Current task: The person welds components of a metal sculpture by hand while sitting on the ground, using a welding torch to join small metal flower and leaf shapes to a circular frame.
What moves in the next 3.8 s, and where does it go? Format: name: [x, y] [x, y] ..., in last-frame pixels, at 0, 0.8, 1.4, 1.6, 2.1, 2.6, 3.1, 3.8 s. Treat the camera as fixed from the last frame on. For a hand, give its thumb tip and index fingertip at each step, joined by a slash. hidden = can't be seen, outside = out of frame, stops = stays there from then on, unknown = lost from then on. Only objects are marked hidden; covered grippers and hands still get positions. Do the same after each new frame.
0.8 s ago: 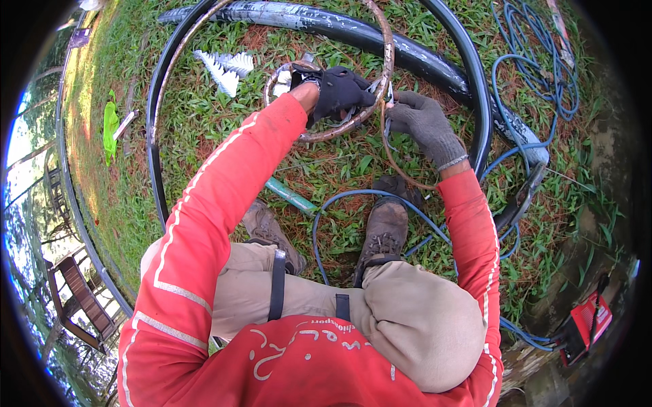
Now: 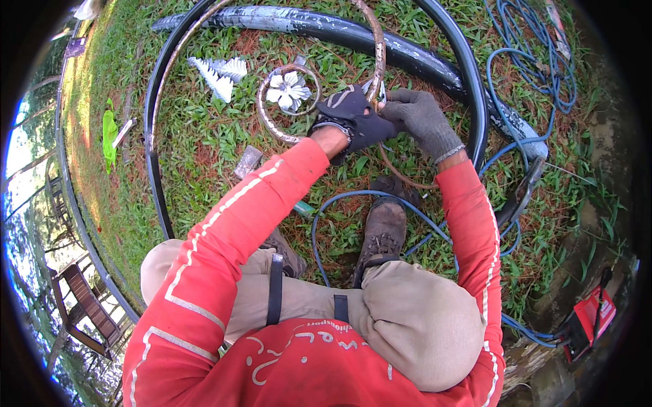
welding electrode holder with rod: [525, 189] [525, 189] [525, 189] [530, 186] [521, 188] [559, 228] [480, 191] [479, 190]
left hand: [393, 129]/[365, 104] [383, 108]/[358, 97] [377, 106]/[353, 93] [377, 111]/[354, 94] [375, 108]/[354, 93] [376, 110]/[356, 96] [377, 111]/[356, 93] [378, 110]/[351, 97]
right hand: [382, 107]/[381, 103] [379, 104]/[380, 100] [463, 115]/[474, 98] [516, 180]/[535, 181] [501, 200]/[529, 207] [530, 247]/[556, 257] [466, 229]/[483, 207] [463, 228]/[478, 204]

